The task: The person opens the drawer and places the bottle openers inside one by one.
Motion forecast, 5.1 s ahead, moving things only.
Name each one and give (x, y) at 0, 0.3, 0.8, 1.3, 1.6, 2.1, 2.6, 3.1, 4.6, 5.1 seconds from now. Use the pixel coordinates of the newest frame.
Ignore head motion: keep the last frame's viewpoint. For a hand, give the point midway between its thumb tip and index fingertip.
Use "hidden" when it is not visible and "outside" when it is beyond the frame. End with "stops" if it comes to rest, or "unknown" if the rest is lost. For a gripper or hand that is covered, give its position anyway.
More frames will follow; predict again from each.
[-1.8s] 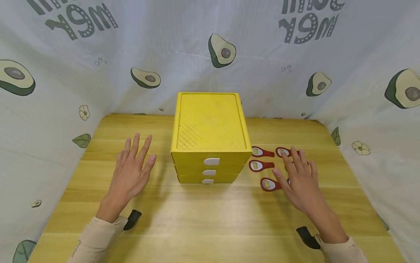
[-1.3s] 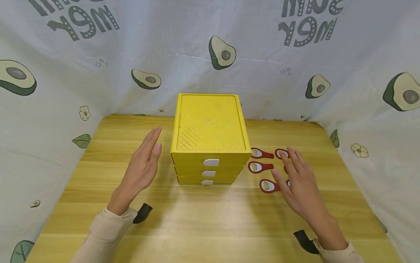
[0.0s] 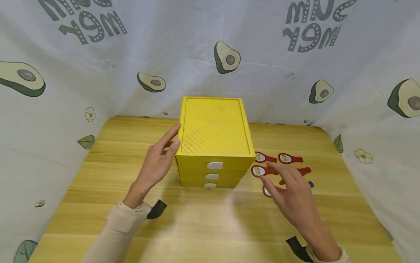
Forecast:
yellow top drawer with white handle: (215, 163) (215, 163) (215, 163) (215, 163) (214, 163) (214, 165) (214, 169) (213, 172) (214, 185) (214, 188)
right hand: (271, 172) (259, 176) (237, 174) (229, 169) (227, 168) (227, 171) (228, 179) (227, 188) (229, 222) (228, 228)

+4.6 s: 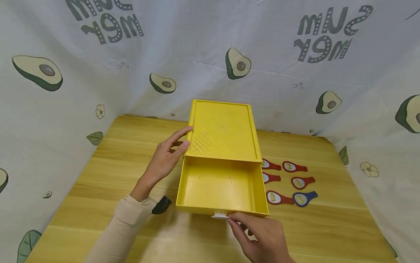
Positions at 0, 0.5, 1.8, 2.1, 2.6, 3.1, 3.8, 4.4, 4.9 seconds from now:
right hand: (237, 224) (237, 229) (295, 201) (289, 193) (281, 195) (278, 199) (278, 201) (277, 201) (277, 196)

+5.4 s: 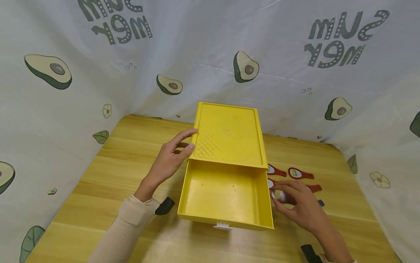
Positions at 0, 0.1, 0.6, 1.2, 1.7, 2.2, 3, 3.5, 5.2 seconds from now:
red bottle opener: (282, 196) (283, 195) (286, 188) (287, 180) (267, 183) (242, 189) (216, 197) (207, 195) (206, 199)
right hand: (283, 198) (283, 197) (284, 189) (285, 183) (263, 189) (238, 197) (212, 202) (205, 199) (264, 166)

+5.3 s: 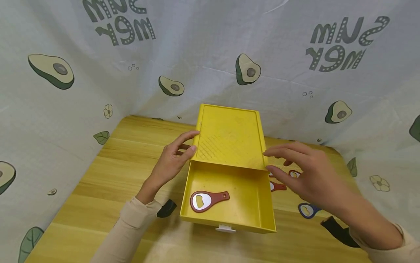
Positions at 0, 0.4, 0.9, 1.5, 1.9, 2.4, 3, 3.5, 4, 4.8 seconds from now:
blue bottle opener: (309, 210) (309, 210) (309, 210) (309, 210) (309, 210) (309, 210) (312, 208) (311, 209) (310, 209) (312, 197)
right hand: (272, 164) (292, 159) (302, 162) (316, 169) (313, 186) (313, 203) (311, 211) (311, 214) (309, 213) (310, 199)

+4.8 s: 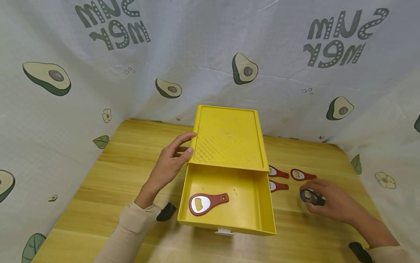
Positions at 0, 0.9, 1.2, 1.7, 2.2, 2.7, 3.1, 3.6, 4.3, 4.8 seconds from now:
blue bottle opener: (312, 197) (308, 189) (306, 186) (301, 183) (293, 177) (275, 180) (261, 182) (243, 190) (236, 190) (243, 191)
right hand: (312, 199) (306, 191) (302, 187) (298, 184) (292, 180) (272, 184) (259, 191) (239, 200) (242, 189) (258, 202)

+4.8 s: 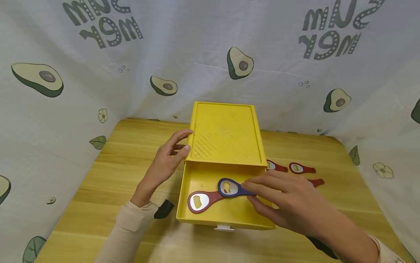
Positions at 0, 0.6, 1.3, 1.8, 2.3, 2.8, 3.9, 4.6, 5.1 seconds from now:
yellow top drawer with white handle: (225, 197) (225, 197) (225, 197) (225, 197) (226, 195) (226, 190) (225, 172) stops
right hand: (254, 198) (261, 242) (246, 242) (239, 242) (240, 239) (241, 226) (238, 182) (238, 175) (241, 182)

